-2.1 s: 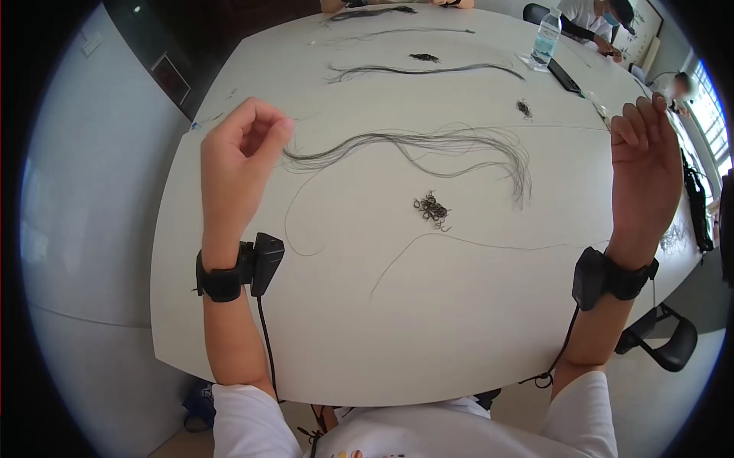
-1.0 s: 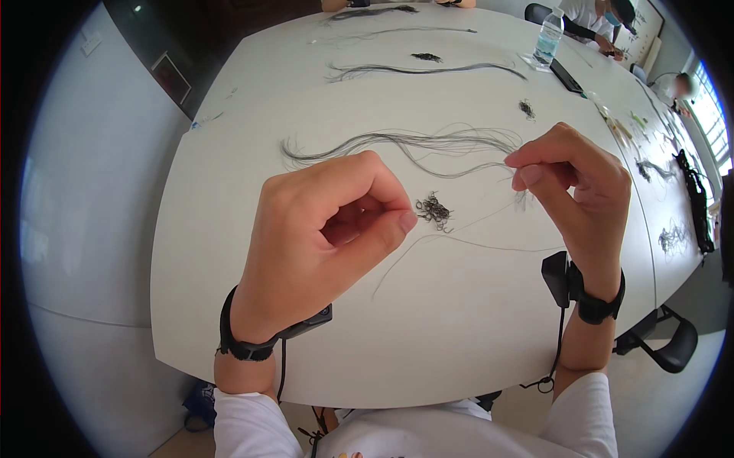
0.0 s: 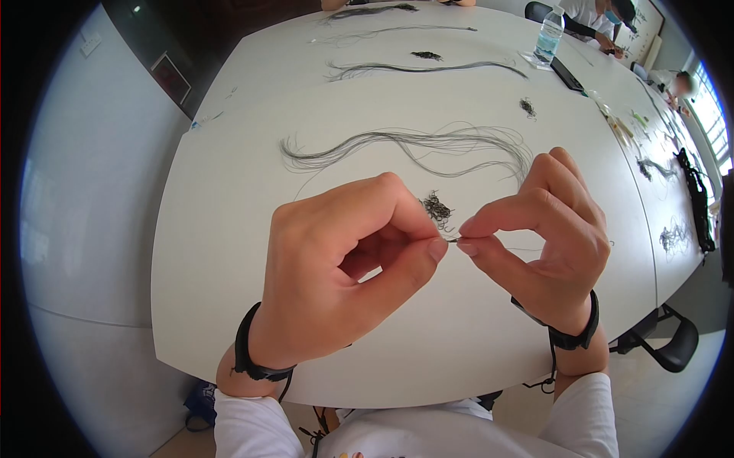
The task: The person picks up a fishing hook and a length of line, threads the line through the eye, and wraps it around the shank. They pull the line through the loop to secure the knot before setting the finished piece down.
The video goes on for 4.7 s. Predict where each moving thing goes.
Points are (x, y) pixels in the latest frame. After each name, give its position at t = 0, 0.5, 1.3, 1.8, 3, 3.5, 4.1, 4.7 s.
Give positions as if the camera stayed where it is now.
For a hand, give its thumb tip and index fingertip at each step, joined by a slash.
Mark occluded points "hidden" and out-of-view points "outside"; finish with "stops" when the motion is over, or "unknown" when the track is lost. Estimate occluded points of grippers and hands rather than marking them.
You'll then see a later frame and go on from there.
small dark fishing hook: (451, 240) (445, 239) (435, 241) (454, 259) (447, 235) (445, 233) (444, 233) (451, 241)
thin length of fishing line: (468, 223) (487, 211) (489, 211) (457, 223) (492, 214) (492, 213) (494, 212) (503, 213)
left hand: (441, 242)/(414, 248) (429, 237)/(407, 243) (415, 240)/(396, 244) (426, 250)/(432, 252) (424, 232)/(412, 244) (422, 229)/(412, 240) (420, 229)/(411, 240) (424, 238)/(424, 239)
right hand: (476, 243)/(485, 222) (524, 216)/(549, 152) (527, 195)/(529, 182) (474, 229)/(472, 214) (487, 243)/(486, 228) (482, 242)/(481, 230) (483, 241)/(484, 228) (481, 248)/(471, 231)

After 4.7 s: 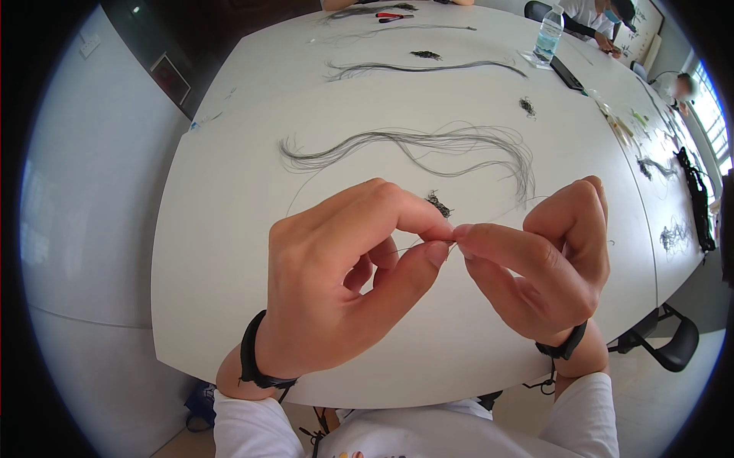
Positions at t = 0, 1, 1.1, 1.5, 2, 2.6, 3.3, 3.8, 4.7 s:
small dark fishing hook: (452, 242) (447, 245) (452, 250) (449, 262) (456, 264) (451, 259) (453, 251) (456, 260) (449, 256)
left hand: (424, 239)/(424, 240) (419, 243)/(417, 242) (422, 248)/(420, 247) (442, 253)/(433, 251) (443, 268)/(433, 261) (447, 260)/(420, 259) (443, 251)/(425, 255) (441, 255)/(431, 258) (447, 255)/(423, 251)
right hand: (482, 248)/(472, 231) (471, 257)/(480, 239) (467, 262)/(473, 247) (468, 267)/(479, 259) (464, 276)/(472, 267) (467, 272)/(484, 280) (471, 286)/(490, 300) (464, 267)/(472, 269) (468, 258)/(476, 250)

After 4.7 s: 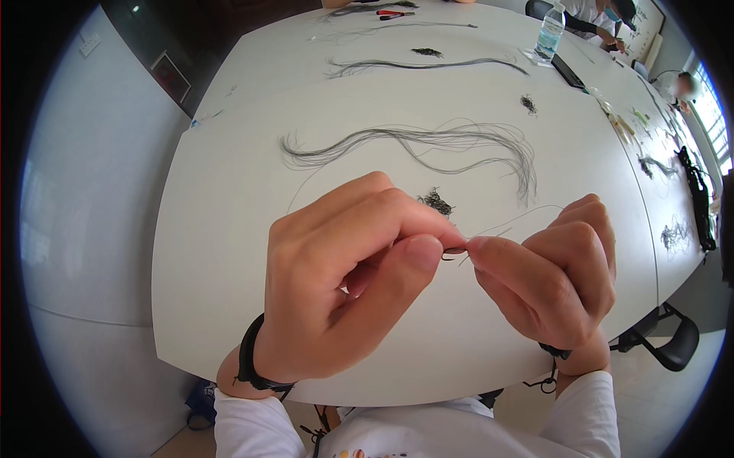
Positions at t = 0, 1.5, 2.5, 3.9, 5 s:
small dark fishing hook: (453, 253) (454, 252) (434, 235) (457, 270) (455, 258)
thin length of fishing line: (505, 222) (502, 219) (458, 246) (471, 261) (470, 264)
left hand: (451, 251)/(427, 248) (434, 248)/(427, 246) (410, 236)/(400, 240) (422, 258)/(431, 263) (407, 245)/(426, 252)
right hand: (471, 255)/(480, 247) (472, 255)/(488, 255) (451, 257)/(475, 258) (486, 242)/(506, 243) (448, 296)/(460, 293)

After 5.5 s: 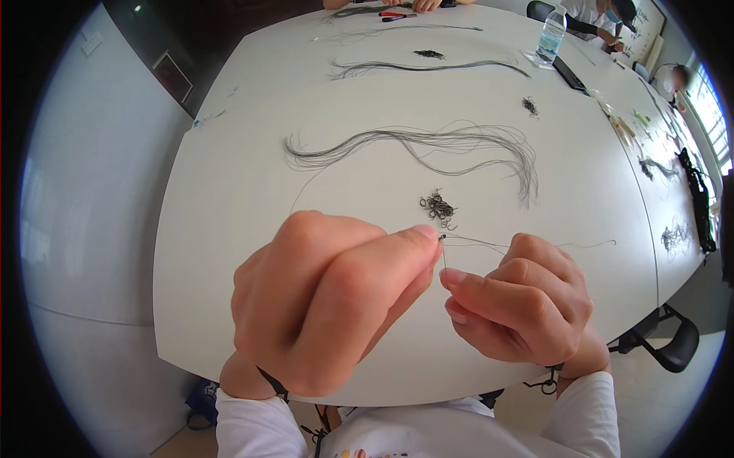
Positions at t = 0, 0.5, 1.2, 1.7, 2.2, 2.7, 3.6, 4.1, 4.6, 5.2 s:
small dark fishing hook: (442, 237) (442, 240) (462, 253) (481, 302) (486, 320) (468, 299) (466, 291) (457, 275) (461, 273) (483, 326)
thin length of fishing line: (473, 240) (456, 263) (468, 272) (493, 302) (498, 322) (472, 325) (479, 279) (476, 265) (486, 261) (482, 315)
left hand: (400, 231)/(422, 234) (400, 238)/(432, 237) (420, 257)/(454, 250) (429, 295)/(444, 293) (451, 312)/(445, 312) (439, 286)/(432, 295) (437, 281)/(436, 290) (414, 268)/(434, 272) (416, 271)/(443, 275) (441, 316)/(448, 316)
right hand: (456, 281)/(454, 273) (468, 276)/(488, 276) (488, 280)/(500, 276) (478, 281)/(507, 268) (477, 288)/(498, 275) (446, 347)/(527, 340) (450, 316)/(485, 300) (449, 321)/(477, 300) (477, 294)/(496, 295) (493, 291)/(506, 284)

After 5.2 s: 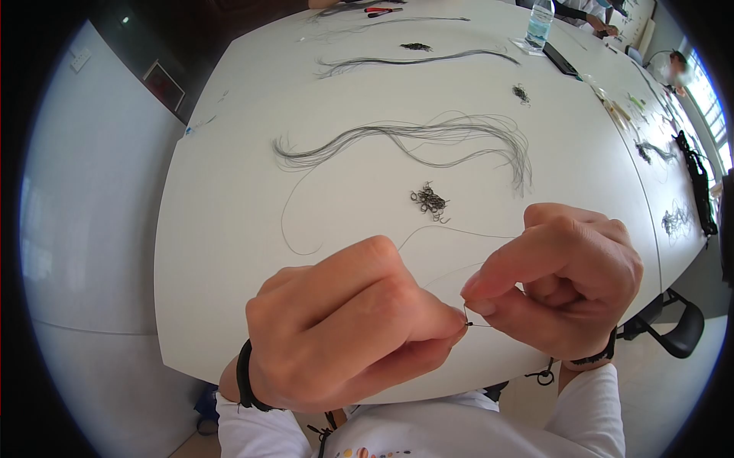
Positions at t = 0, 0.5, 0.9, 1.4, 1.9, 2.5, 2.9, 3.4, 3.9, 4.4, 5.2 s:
small dark fishing hook: (468, 324) (470, 336) (470, 340) (440, 317) (447, 302) (469, 346) (455, 343) (437, 334) (434, 325) (449, 303) (462, 342)
thin length of fishing line: (466, 313) (437, 283) (432, 293) (448, 292) (473, 251) (466, 330) (447, 285) (438, 291) (461, 259) (475, 249) (435, 271)
left hand: (426, 314)/(428, 315) (429, 319)/(436, 326) (422, 317)/(436, 335) (418, 300)/(404, 308) (414, 293)/(419, 304) (447, 335)/(429, 334) (439, 331)/(415, 334) (390, 311)/(404, 336) (377, 302)/(406, 324) (406, 296)/(423, 309) (444, 330)/(422, 341)
right hand: (477, 288)/(487, 280) (471, 313)/(475, 300) (464, 330)/(472, 320) (450, 320)/(456, 324) (472, 311)/(479, 336) (467, 294)/(476, 296) (454, 318)/(458, 331) (456, 340)/(456, 352) (450, 337)/(470, 350) (459, 327)/(479, 337) (445, 308)/(461, 308)

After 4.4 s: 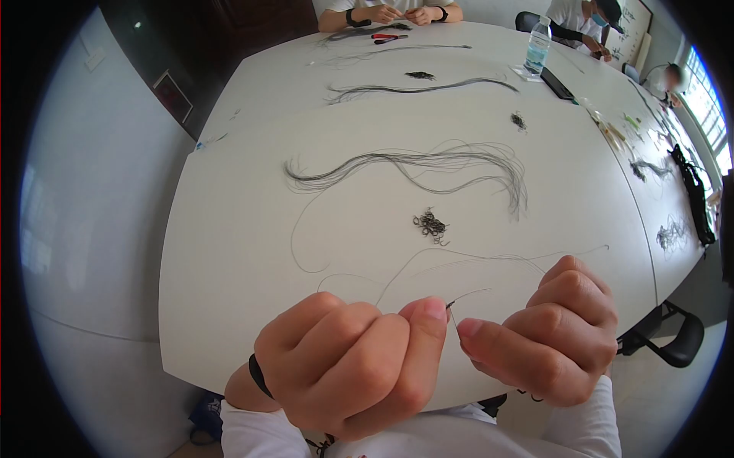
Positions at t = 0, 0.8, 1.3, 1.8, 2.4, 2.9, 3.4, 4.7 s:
small dark fishing hook: (450, 305) (461, 337) (434, 319) (458, 308) (450, 322) (439, 289) (467, 343) (453, 298)
thin length of fishing line: (470, 261) (438, 280) (445, 266) (482, 251) (441, 267) (470, 260) (457, 327) (503, 246)
left hand: (413, 301)/(429, 308) (445, 329)/(428, 334) (431, 313)/(402, 298) (430, 303)/(435, 304) (437, 309)/(418, 309) (399, 289)/(415, 290) (441, 332)/(437, 333) (411, 287)/(421, 295)
right hand: (458, 328)/(474, 331) (445, 313)/(459, 310) (464, 319)/(451, 314) (465, 303)/(472, 305) (449, 306)/(454, 306) (458, 306)/(458, 308) (462, 304)/(463, 299) (467, 287)/(473, 287)

